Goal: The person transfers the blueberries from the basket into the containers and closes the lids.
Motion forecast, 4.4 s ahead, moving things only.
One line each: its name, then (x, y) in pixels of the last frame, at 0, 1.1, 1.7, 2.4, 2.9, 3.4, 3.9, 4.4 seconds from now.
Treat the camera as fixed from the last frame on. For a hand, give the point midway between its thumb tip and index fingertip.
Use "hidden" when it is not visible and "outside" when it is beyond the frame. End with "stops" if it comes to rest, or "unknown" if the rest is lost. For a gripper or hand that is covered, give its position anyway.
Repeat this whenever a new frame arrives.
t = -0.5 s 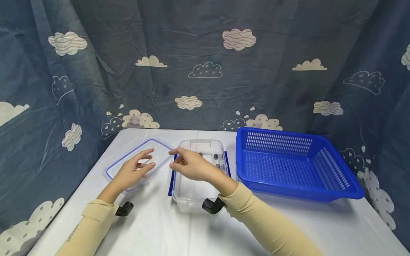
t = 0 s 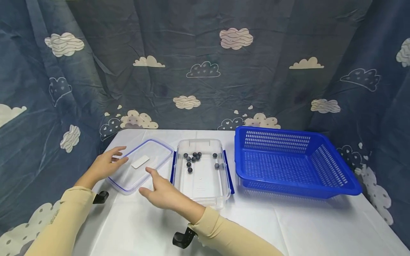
clear lid with blue rim: (139, 164) (139, 166) (134, 170) (131, 162) (141, 145) (173, 133) (210, 137) (217, 131)
left hand: (135, 152) (125, 157) (116, 168) (111, 163) (122, 152) (150, 142) (181, 141) (184, 141)
right hand: (150, 176) (152, 177) (153, 179) (149, 168) (164, 150) (209, 140) (248, 141) (253, 136)

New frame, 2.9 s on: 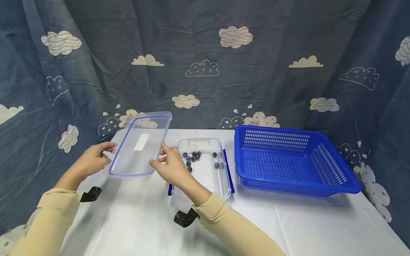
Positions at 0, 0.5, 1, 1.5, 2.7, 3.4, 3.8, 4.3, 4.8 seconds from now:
clear lid with blue rim: (140, 145) (173, 133) (211, 137) (218, 131) (203, 142) (200, 165) (200, 164) (197, 165) (191, 165)
clear container with blue latches: (201, 175) (201, 175) (201, 175) (201, 175) (201, 175) (201, 175) (200, 175) (197, 175) (190, 176)
left hand: (121, 152) (149, 142) (182, 141) (184, 141) (180, 143) (184, 161) (183, 162) (181, 162) (174, 162)
right hand: (164, 150) (209, 140) (249, 141) (253, 135) (239, 136) (223, 158) (219, 159) (217, 161) (214, 164)

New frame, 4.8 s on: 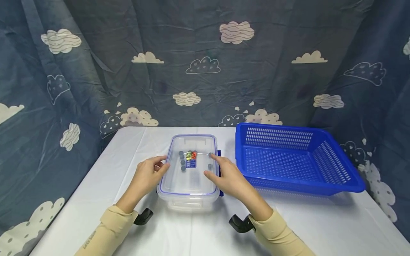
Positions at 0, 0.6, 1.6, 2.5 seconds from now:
left hand: (174, 160) (175, 161) (175, 168) (175, 175)
right hand: (214, 163) (216, 167) (226, 166) (226, 171)

